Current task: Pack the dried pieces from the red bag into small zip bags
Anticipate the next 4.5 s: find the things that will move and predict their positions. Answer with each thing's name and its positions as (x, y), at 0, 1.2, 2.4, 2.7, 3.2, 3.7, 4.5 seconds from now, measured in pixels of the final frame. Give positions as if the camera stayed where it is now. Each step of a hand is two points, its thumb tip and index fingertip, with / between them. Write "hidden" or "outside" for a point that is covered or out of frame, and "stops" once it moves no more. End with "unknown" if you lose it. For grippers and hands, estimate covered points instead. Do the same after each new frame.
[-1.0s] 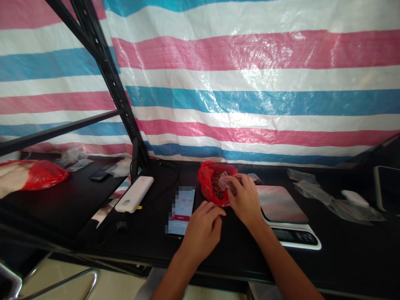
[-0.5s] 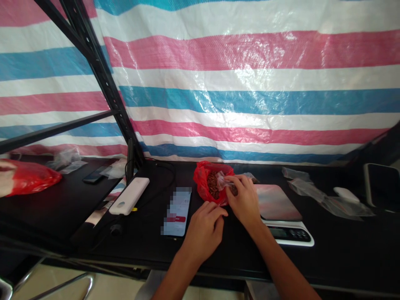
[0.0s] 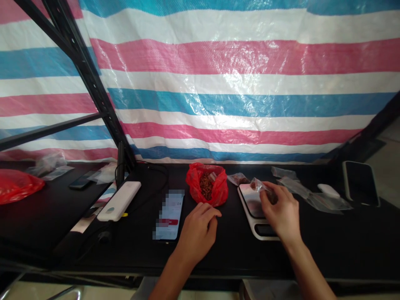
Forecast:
small clear zip bag of dried pieces: (261, 189) (262, 198) (217, 197) (214, 199) (217, 205) (218, 208) (224, 210)
left hand: (211, 215)/(222, 219) (219, 215)/(229, 220) (218, 199)/(216, 191) (210, 195)/(211, 192) (210, 196)/(211, 198) (213, 198)/(214, 201) (221, 202)/(223, 205)
right hand: (261, 191)/(259, 185) (289, 197)/(287, 189) (225, 204)/(225, 193) (223, 202)/(223, 194) (227, 198)/(225, 199) (227, 200)/(224, 204) (228, 200)/(227, 201)

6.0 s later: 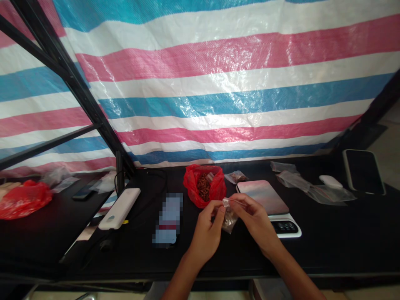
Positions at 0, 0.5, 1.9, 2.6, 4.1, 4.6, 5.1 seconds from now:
small clear zip bag of dried pieces: (228, 217) (228, 222) (237, 175) (246, 173) stops
small clear zip bag: hidden hidden hidden (288, 175) (195, 203) (195, 201) (196, 199)
small clear plastic scoop cup: (210, 177) (210, 177) (210, 177) (210, 177) (213, 185) (217, 181) (213, 185)
left hand: (224, 206)/(228, 208) (203, 195)/(222, 202) (216, 216)/(226, 224) (218, 214)/(229, 225) (203, 199)/(197, 194) (200, 208)/(194, 191) (204, 205)/(192, 189)
right hand: (229, 202)/(227, 200) (235, 200)/(233, 205) (227, 174)/(231, 169) (282, 175)/(284, 171) (217, 188)/(215, 188) (220, 187)/(218, 186) (215, 186)/(207, 179)

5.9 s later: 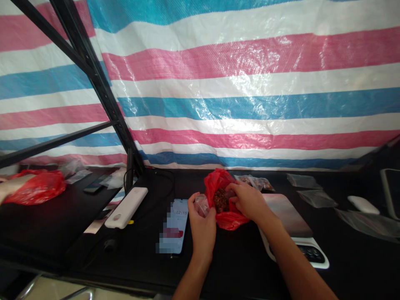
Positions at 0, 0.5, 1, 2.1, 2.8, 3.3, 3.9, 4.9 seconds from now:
small clear zip bag: (201, 205) (203, 205) (207, 204) (210, 203) (211, 205) (204, 208) (205, 198) (205, 199)
small clear plastic scoop cup: (228, 194) (224, 198) (222, 202) (221, 193) (219, 199) (231, 196) (229, 197) (225, 203)
left hand: (213, 208)/(199, 193) (215, 208)/(203, 193) (217, 206)/(207, 188) (216, 203)/(209, 189) (217, 210)/(211, 191) (214, 205)/(206, 200) (213, 195)/(210, 193) (216, 195)/(211, 192)
right hand: (233, 199)/(226, 193) (231, 201)/(223, 195) (225, 201)/(219, 197) (225, 196)/(218, 188) (228, 201)/(212, 191) (233, 196)/(226, 189) (232, 201)/(226, 193) (233, 208)/(221, 199)

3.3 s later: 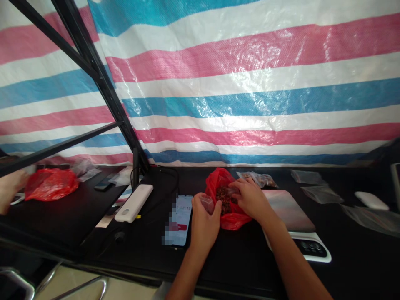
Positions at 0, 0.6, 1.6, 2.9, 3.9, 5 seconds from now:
small clear zip bag: (207, 203) (208, 194) (208, 195) (205, 200) (210, 201) (215, 223)
small clear plastic scoop cup: (233, 193) (231, 193) (227, 198) (225, 198) (219, 195) (232, 190)
left hand: (216, 201)/(208, 196) (215, 191)/(212, 189) (218, 191)/(213, 188) (216, 199)/(210, 192) (215, 200)/(211, 192) (220, 217)/(217, 220)
right hand: (236, 192)/(228, 186) (235, 197)/(228, 189) (235, 203)/(223, 195) (231, 202)/(219, 195) (223, 197)/(211, 191) (231, 192)/(226, 186)

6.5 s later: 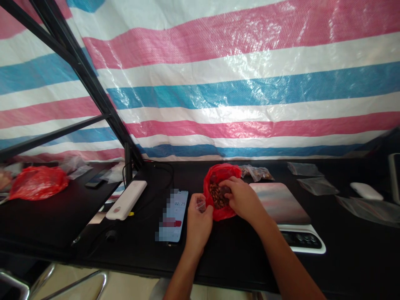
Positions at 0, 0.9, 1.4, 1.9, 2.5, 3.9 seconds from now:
small clear plastic scoop cup: (224, 191) (217, 189) (215, 189) (211, 196) (214, 187) (220, 193)
left hand: (211, 205)/(206, 201) (208, 198)/(203, 194) (212, 198)/(209, 199) (214, 199)/(208, 193) (212, 198)/(207, 195) (210, 202)/(206, 198)
right hand: (230, 195)/(219, 187) (223, 192)/(215, 185) (222, 192)/(211, 184) (219, 195)/(205, 189) (222, 187)/(208, 182) (228, 195)/(217, 189)

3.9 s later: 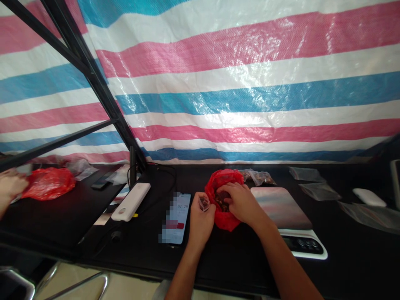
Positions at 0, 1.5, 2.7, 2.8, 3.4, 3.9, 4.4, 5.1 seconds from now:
small clear plastic scoop cup: (222, 197) (223, 199) (212, 200) stops
right hand: (230, 198)/(219, 192) (228, 201)/(217, 196) (218, 203)/(206, 197) (218, 202)/(204, 198) (220, 203)/(206, 198) (220, 204)/(204, 199) (217, 204)/(206, 196) (216, 203)/(206, 196)

